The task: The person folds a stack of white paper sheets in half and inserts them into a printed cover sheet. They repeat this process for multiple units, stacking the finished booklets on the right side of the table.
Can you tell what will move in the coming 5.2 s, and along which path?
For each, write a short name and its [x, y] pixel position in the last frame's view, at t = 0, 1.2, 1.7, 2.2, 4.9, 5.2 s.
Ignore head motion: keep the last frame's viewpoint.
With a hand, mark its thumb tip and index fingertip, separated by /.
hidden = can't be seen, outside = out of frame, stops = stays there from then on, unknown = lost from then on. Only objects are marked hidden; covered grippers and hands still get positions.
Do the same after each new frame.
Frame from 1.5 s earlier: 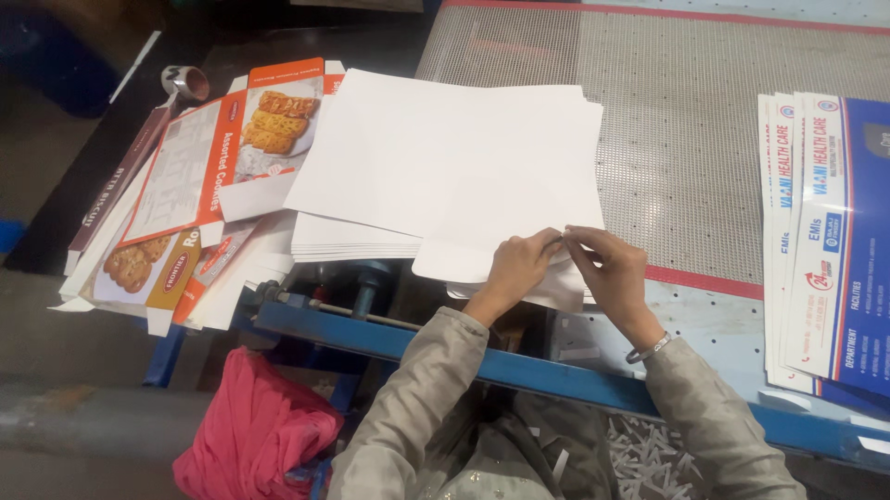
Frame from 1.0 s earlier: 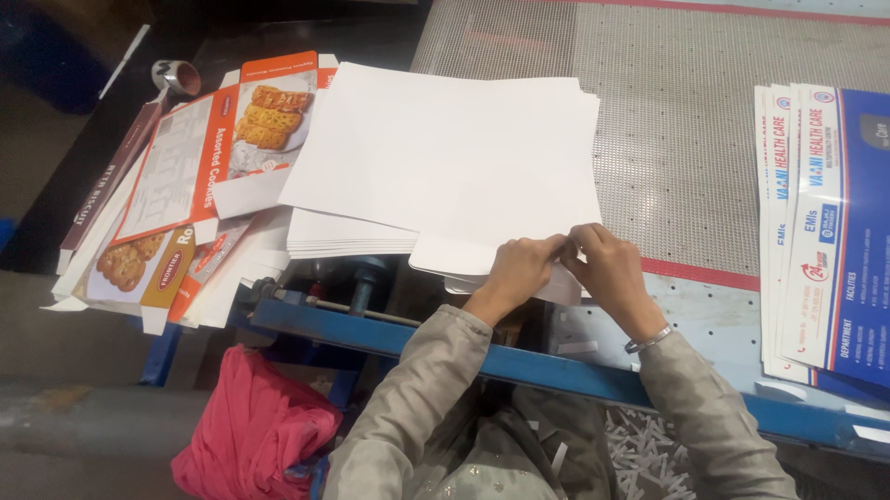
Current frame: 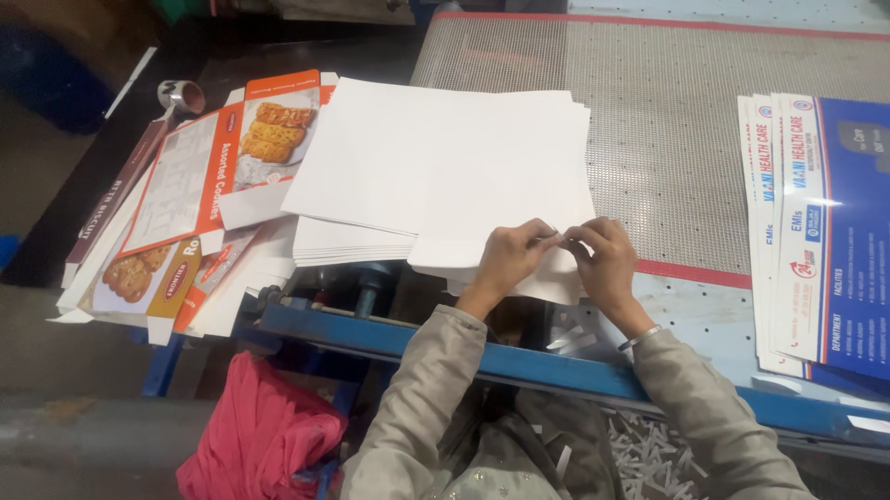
white folder sheet with blue printed side: [442, 169] [446, 156] [450, 148] [442, 157] [877, 238] [877, 238]
left hand: [557, 238]/[549, 234] [535, 236]/[548, 213] [528, 244]/[535, 220] [466, 212]/[459, 184] [535, 320]/[529, 241] [539, 311]/[538, 255]
right hand: [565, 241]/[571, 235] [553, 219]/[544, 181] [509, 222]/[517, 181] [545, 258]/[551, 212] [868, 316]/outside [573, 289]/[561, 274]

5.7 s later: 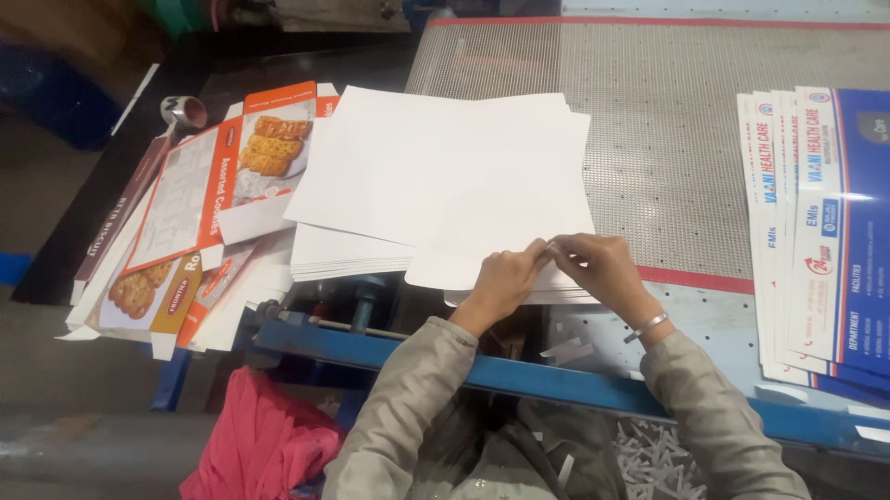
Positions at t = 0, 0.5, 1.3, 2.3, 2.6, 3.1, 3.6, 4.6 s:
left hand: [549, 256]/[544, 250] [536, 263]/[538, 259] [539, 262]/[541, 255] [530, 239]/[527, 237] [536, 242]/[533, 242] [480, 241]/[449, 232] [504, 248]/[510, 223] [505, 242]/[514, 215]
right hand: [552, 253]/[552, 243] [546, 265]/[552, 256] [542, 259]/[549, 248] [553, 243]/[563, 238] [550, 245]/[551, 238] [588, 242]/[592, 248] [592, 243]/[596, 236] [589, 211]/[600, 201]

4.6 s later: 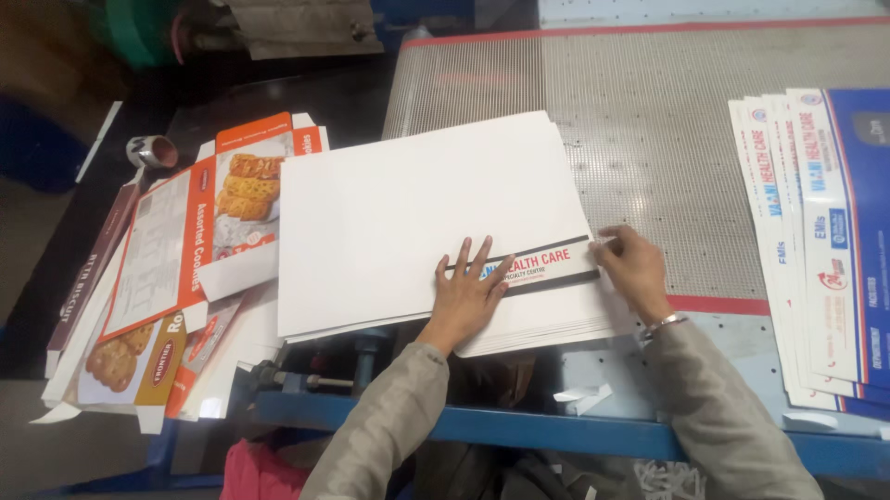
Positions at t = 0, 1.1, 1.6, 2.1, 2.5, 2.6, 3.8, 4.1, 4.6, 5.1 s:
white folder sheet with blue printed side: [431, 222] [430, 233] [431, 224] [432, 247] [438, 253] [437, 246] [456, 259] [456, 251] [517, 114] outside
left hand: [508, 284]/[514, 255] [562, 287]/[562, 252] [560, 290]/[563, 255] [569, 307]/[557, 264] [571, 315]/[558, 269] [571, 326]/[555, 273] [574, 297]/[569, 292] [572, 295]/[557, 302] [537, 279]/[494, 224] [558, 323]/[522, 255]
right hand: [592, 246]/[601, 234] [584, 248]/[591, 245] [587, 274]/[600, 266] [595, 274]/[585, 260] [582, 306]/[571, 277] [578, 299]/[569, 283] [569, 291]/[572, 280] [560, 295]/[570, 292] [715, 228]/[703, 222] outside

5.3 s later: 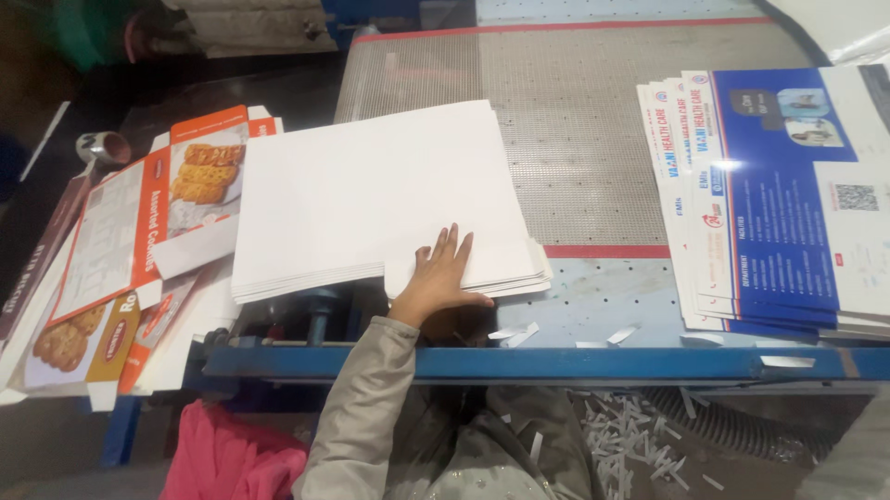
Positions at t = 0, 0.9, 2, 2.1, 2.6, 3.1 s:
white folder sheet with blue printed side: [807, 194] hidden [705, 187] stops
stack of white die-cut sheets: [381, 203] [379, 207] [394, 168] [389, 168] [406, 166] [403, 166]
left hand: [490, 308]/[466, 235] [498, 306]/[472, 244] [488, 268]/[468, 228] [486, 263]/[470, 229] [476, 297]/[464, 225] [482, 294]/[471, 225]

